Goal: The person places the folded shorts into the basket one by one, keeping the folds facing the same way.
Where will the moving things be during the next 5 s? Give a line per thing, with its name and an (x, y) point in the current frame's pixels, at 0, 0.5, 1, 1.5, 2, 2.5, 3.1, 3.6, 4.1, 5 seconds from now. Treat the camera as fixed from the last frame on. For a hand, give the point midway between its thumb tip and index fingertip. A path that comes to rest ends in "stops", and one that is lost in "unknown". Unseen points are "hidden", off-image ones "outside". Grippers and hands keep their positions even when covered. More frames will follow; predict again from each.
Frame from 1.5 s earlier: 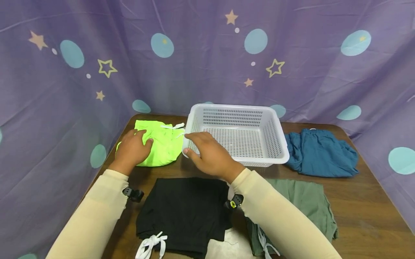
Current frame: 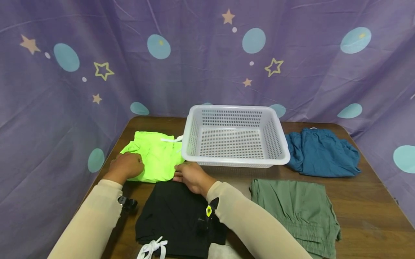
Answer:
neon green shorts: (155, 156) (155, 160) (154, 160) (155, 160) (155, 162) (154, 163) (153, 162) (151, 161) (145, 161) (142, 156)
left hand: (134, 166) (125, 157) (130, 158) (132, 157) (131, 159) (131, 163) (132, 159) (133, 156) (126, 154) (120, 148)
right hand: (172, 165) (168, 166) (167, 164) (171, 161) (174, 164) (171, 164) (171, 164) (168, 165) (167, 162) (163, 155)

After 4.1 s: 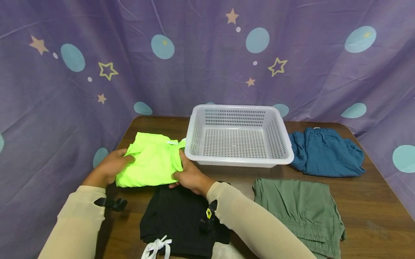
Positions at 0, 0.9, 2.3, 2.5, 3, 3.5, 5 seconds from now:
neon green shorts: (151, 160) (148, 154) (156, 143) (159, 143) (166, 141) (175, 140) (193, 137)
left hand: (130, 154) (124, 147) (133, 136) (136, 136) (142, 133) (152, 134) (171, 130)
right hand: (171, 161) (167, 154) (176, 142) (178, 141) (185, 139) (193, 138) (213, 136)

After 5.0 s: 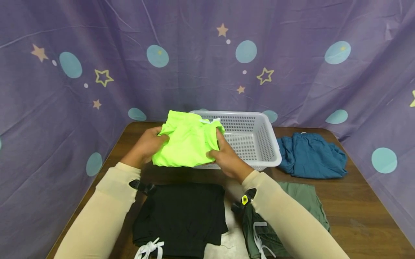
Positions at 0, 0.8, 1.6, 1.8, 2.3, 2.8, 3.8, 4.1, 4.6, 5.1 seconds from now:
neon green shorts: (187, 140) (200, 137) (215, 134) (217, 133) (220, 132) (223, 132) (226, 135) (225, 136) stops
left hand: (165, 134) (178, 131) (192, 130) (194, 130) (198, 131) (203, 130) (202, 134) (202, 134) (203, 137) (202, 139)
right hand: (206, 139) (218, 137) (232, 135) (235, 134) (236, 132) (238, 131) (238, 136) (237, 137) stops

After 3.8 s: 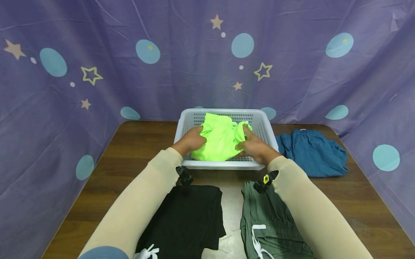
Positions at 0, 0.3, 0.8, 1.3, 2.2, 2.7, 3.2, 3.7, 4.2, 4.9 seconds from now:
left hand: (198, 133) (198, 134) (199, 137) (197, 139) (200, 142) (198, 136) (214, 130) (246, 137) (275, 153) (291, 176)
right hand: (235, 136) (234, 137) (235, 138) (236, 139) (242, 144) (248, 137) (254, 129) (271, 127) (297, 130) (326, 144)

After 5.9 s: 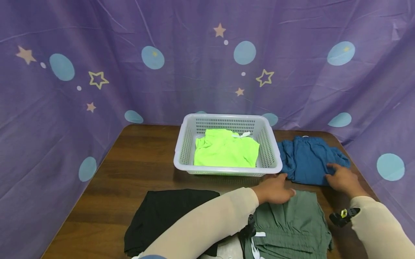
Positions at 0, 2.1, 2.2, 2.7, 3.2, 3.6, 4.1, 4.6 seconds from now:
left hand: (287, 183) (292, 179) (291, 180) (292, 180) (291, 179) (297, 182) (301, 177) (302, 171)
right hand: (324, 170) (325, 177) (325, 176) (324, 173) (320, 172) (325, 172) (330, 167) (335, 164)

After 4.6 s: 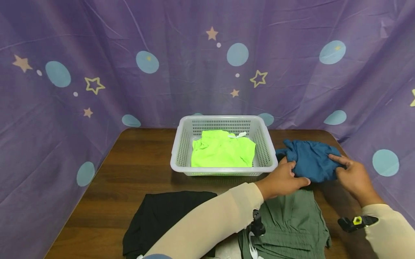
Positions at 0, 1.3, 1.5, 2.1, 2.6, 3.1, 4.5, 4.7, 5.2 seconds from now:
teal blue shorts: (311, 160) (319, 143) (319, 140) (314, 132) (306, 126) (296, 122) (255, 118) (250, 119) (236, 120)
left hand: (297, 169) (299, 151) (298, 148) (291, 141) (281, 135) (270, 132) (231, 129) (225, 129) (212, 129)
right hand: (330, 161) (342, 143) (343, 140) (339, 132) (331, 125) (320, 121) (277, 117) (271, 117) (256, 117)

